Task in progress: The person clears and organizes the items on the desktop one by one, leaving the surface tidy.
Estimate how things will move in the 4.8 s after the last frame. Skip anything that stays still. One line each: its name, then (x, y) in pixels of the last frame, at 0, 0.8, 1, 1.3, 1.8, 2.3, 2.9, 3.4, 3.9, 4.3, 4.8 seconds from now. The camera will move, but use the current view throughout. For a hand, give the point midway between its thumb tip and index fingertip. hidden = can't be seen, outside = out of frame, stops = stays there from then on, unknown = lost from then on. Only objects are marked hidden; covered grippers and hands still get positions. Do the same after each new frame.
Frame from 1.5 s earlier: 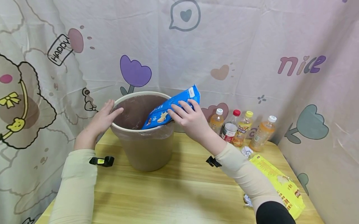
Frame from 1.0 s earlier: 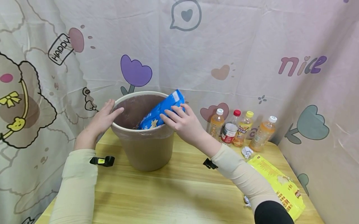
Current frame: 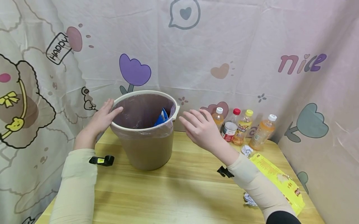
crumpled paper ball: (249, 200) (249, 200) (249, 200) (249, 200) (249, 200) (249, 200) (249, 200) (249, 200) (249, 200) (250, 193) (249, 193)
right hand: (178, 122) (207, 136) (211, 140) (220, 146) (235, 159) (246, 172) (251, 179) (252, 184) (247, 192) (244, 198) (245, 203)

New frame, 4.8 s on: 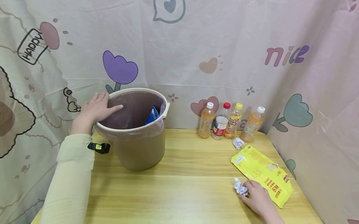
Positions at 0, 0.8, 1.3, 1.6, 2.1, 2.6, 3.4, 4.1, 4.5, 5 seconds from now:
crumpled paper ball: (241, 187) (237, 174) (227, 160) (218, 153) (208, 142) (198, 133) (181, 118) (160, 105) (156, 101) (147, 98)
right hand: (238, 194) (234, 179) (225, 165) (216, 157) (206, 146) (197, 136) (179, 120) (159, 107) (153, 104) (143, 102)

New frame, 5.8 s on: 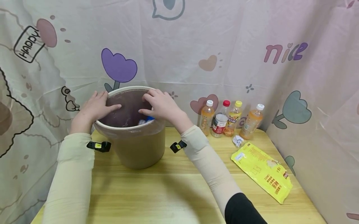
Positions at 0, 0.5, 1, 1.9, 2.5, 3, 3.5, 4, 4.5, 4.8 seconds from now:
right hand: (137, 106) (158, 104) (176, 109) (215, 131) (227, 147) (232, 154) (234, 158) (234, 158) (238, 159) (239, 159)

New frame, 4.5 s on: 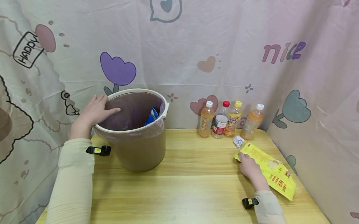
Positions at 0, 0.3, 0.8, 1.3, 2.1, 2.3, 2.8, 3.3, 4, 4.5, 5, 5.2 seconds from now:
yellow snack bag: (266, 169) (268, 169) (270, 169) (273, 164) (264, 142) (257, 136) (239, 122) (223, 109) (194, 102) (161, 112) (147, 124) (146, 129)
right hand: (239, 159) (240, 160) (243, 158) (245, 155) (238, 144) (233, 141) (219, 134) (202, 126) (172, 122) (162, 125) (166, 124) (167, 123)

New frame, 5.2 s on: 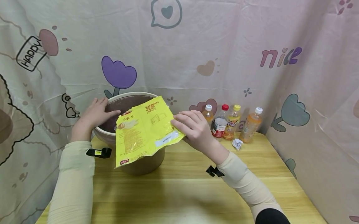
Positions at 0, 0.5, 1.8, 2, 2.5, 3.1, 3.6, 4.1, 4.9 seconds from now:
yellow snack bag: (146, 131) (146, 129) (149, 124) stops
right hand: (167, 125) (168, 123) (175, 121) (181, 124) (199, 132) (216, 137) (226, 138) (231, 138) (234, 141)

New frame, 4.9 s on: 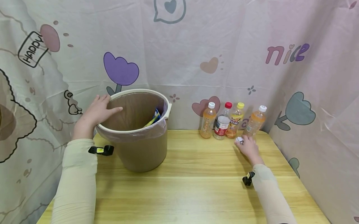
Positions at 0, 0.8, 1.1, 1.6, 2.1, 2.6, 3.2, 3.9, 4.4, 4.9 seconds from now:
crumpled paper ball: (240, 141) (239, 142) (239, 144) (236, 142) (231, 141) (224, 138) (215, 134) (198, 128) (191, 120) (185, 112)
right hand: (237, 139) (237, 143) (237, 144) (234, 143) (229, 142) (221, 141) (212, 137) (193, 129) (186, 121) (179, 113)

